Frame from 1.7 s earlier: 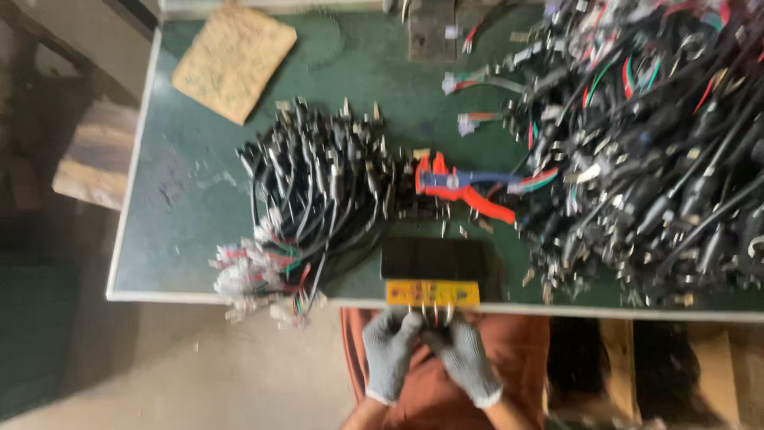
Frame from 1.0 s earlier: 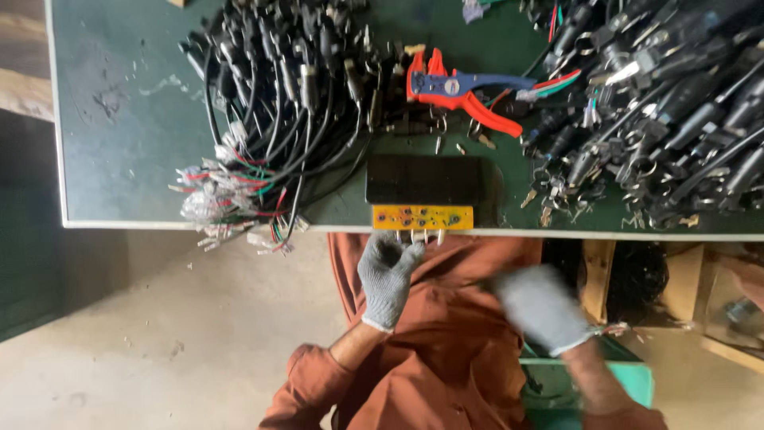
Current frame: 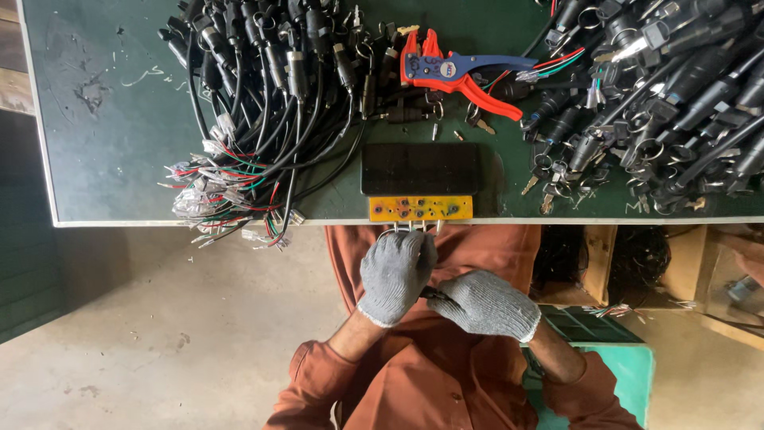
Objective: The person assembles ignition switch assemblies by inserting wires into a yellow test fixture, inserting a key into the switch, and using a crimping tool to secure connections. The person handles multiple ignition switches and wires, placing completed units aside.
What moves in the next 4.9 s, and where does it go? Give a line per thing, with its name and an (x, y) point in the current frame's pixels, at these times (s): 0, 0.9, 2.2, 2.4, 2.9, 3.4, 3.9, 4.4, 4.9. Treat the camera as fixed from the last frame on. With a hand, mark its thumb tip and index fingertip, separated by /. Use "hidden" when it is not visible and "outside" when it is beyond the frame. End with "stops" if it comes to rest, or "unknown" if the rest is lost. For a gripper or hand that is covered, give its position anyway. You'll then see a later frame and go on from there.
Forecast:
black ignition switch with cable: (430, 293) (419, 288) (418, 301) (417, 296) (424, 283) (502, 341) hidden hidden hidden
black-headed keys on a ring: hidden (460, 288) (461, 305) (455, 305) (439, 283) (562, 338) hidden hidden hidden
left hand: (430, 241)/(423, 243) (425, 281)/(434, 280) (426, 301)/(436, 293) (420, 293)/(429, 289) (426, 289)/(422, 281) (413, 310)/(431, 272) (315, 141)/(269, 100) (340, 155)/(300, 111) (354, 233)/(335, 187)
right hand: (431, 304)/(444, 301) (454, 285)/(449, 277) (450, 293)/(448, 290) (451, 297)/(454, 289) (439, 288)/(449, 286) (577, 332)/(539, 322) (532, 2)/outside (548, 11)/outside (390, 259)/(401, 265)

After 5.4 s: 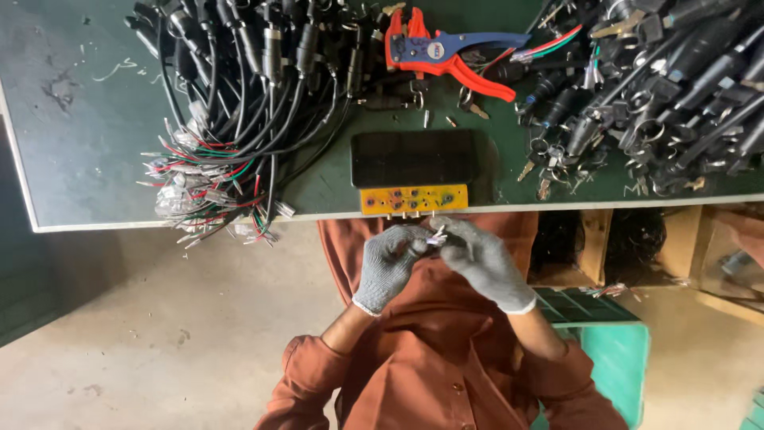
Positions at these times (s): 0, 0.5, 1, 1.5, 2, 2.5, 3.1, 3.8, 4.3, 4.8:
black ignition switch with cable: (432, 242) (436, 250) (422, 238) (424, 238) (412, 238) (415, 241) (415, 242) (420, 242) (511, 243) (418, 280)
left hand: (428, 244)/(427, 234) (421, 248)/(422, 229) (419, 232)/(413, 238) (419, 225)/(413, 232) (409, 224)/(400, 232) (400, 226)/(399, 231) (400, 227)/(397, 228) (427, 232)/(397, 231) (423, 226)/(401, 226) (426, 279)/(423, 278)
right hand: (445, 249)/(439, 228) (446, 232)/(440, 235) (437, 231)/(433, 238) (435, 226)/(434, 222) (421, 235)/(421, 234) (425, 233)/(422, 230) (428, 227)/(422, 225) (415, 243)/(409, 233) (494, 269)/(499, 261) (458, 297)/(455, 289)

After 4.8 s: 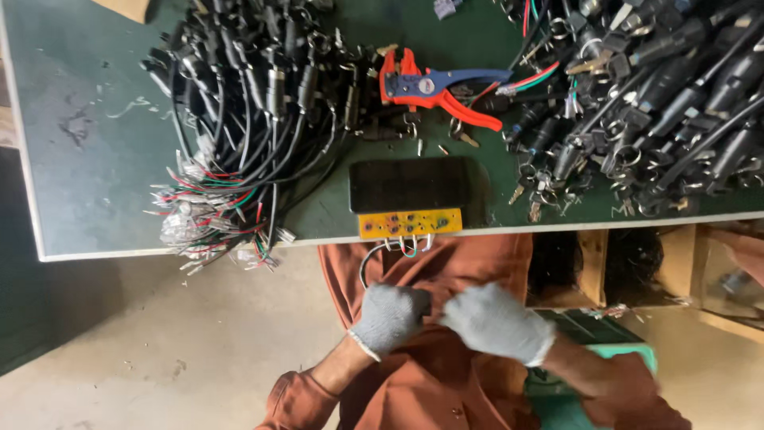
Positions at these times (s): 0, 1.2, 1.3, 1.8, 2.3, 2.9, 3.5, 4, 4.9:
black ignition switch with cable: (418, 303) (414, 298) (413, 292) (432, 296) (421, 297) (431, 299) (400, 390) hidden hidden
black-headed keys on a ring: hidden (453, 303) (446, 299) (466, 278) (438, 297) (452, 300) (437, 386) hidden hidden
left hand: (425, 302)/(422, 301) (411, 294)/(416, 293) (413, 294)/(415, 292) (428, 288)/(431, 261) (419, 293)/(414, 282) (420, 293)/(419, 278) (384, 342)/(423, 335) (343, 254)/(355, 249) (392, 299)/(387, 250)
right hand: (457, 320)/(455, 312) (469, 297)/(455, 282) (465, 299)/(451, 286) (454, 284)/(452, 300) (444, 285)/(440, 305) (447, 283)/(423, 293) (417, 360)/(408, 327) (652, 283)/(662, 290) (391, 305)/(391, 294)

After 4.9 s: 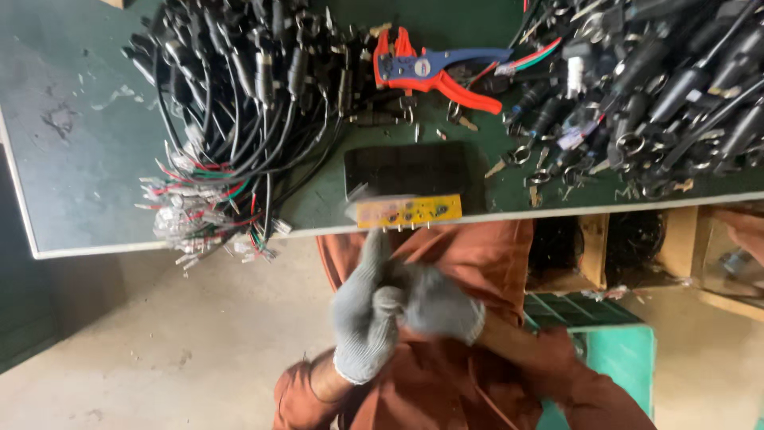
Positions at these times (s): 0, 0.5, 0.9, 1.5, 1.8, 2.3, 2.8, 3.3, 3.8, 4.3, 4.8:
black ignition switch with cable: (394, 281) (432, 252) (421, 252) (418, 251) (417, 253) (412, 249) (407, 251) (411, 252) (413, 251) (520, 243) (437, 314)
left hand: (391, 289)/(385, 240) (420, 254)/(424, 247) (417, 242)/(411, 250) (404, 235)/(401, 238) (409, 238)/(406, 239) (399, 250)/(394, 243) (391, 239)/(393, 241) (394, 241)/(392, 242) (397, 232)/(392, 235) (414, 246)/(398, 243) (441, 313)/(431, 271)
right hand: (391, 295)/(391, 284) (443, 249)/(437, 237) (430, 251)/(430, 251) (428, 243)/(426, 237) (428, 248)/(427, 241) (425, 246)/(425, 245) (415, 251)/(417, 255) (419, 250)/(416, 245) (418, 261)/(419, 250) (523, 244)/(516, 229) (452, 313)/(448, 306)

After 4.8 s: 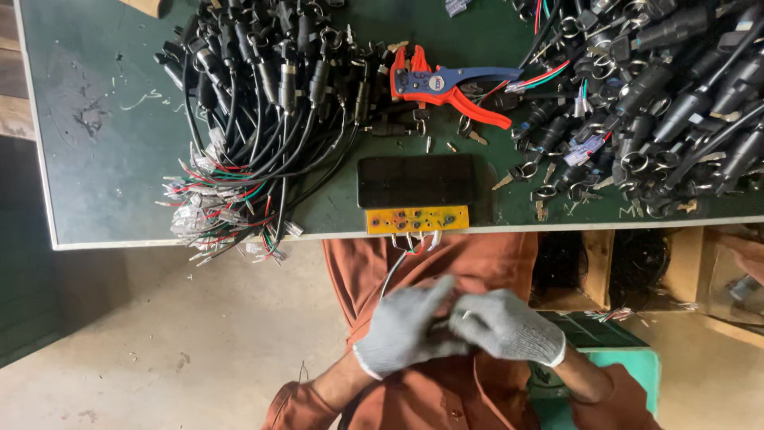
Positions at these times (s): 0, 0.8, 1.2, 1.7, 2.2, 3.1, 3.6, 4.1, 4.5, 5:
black ignition switch with cable: (439, 325) (422, 291) (428, 296) (430, 305) (426, 303) (443, 292) (447, 311) (448, 299) (437, 284) (437, 285)
black-headed keys on a ring: hidden (475, 289) (457, 300) (461, 304) (465, 307) (484, 310) (474, 321) (465, 300) hidden hidden
left hand: (444, 323)/(435, 281) (423, 285)/(435, 282) (442, 310)/(438, 282) (426, 250)/(416, 252) (438, 313)/(431, 278) (434, 303)/(428, 286) (423, 292)/(425, 276) (436, 310)/(429, 276) (431, 299)/(418, 268) (425, 298)/(426, 277)
right hand: (455, 324)/(451, 318) (458, 279)/(458, 270) (452, 298)/(452, 287) (441, 309)/(432, 296) (445, 300)/(445, 291) (468, 293)/(472, 283) (450, 305)/(466, 290) (460, 308)/(454, 282) (455, 293)/(447, 269) (459, 290)/(441, 268)

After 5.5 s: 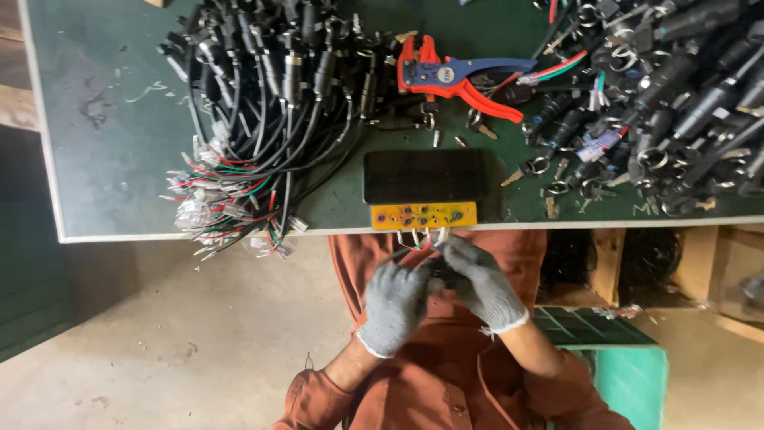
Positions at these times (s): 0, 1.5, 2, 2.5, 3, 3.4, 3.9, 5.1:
black ignition switch with cable: (439, 272) (441, 289) (451, 344) (471, 302) (562, 271) (588, 267) (645, 264) hidden
left hand: (433, 283)/(431, 264) (433, 280)/(437, 263) (449, 306)/(449, 282) (439, 260)/(430, 229) (414, 168)/(392, 137) (414, 158)/(369, 102) (372, 151)/(356, 115) (364, 167)/(416, 112)
right hand: (450, 254)/(435, 244) (432, 298)/(429, 294) (463, 300)/(459, 296) (494, 253)/(499, 271) (613, 245)/(588, 255) (610, 257)/(594, 237) (663, 250)/(660, 245) (419, 200)/(422, 170)

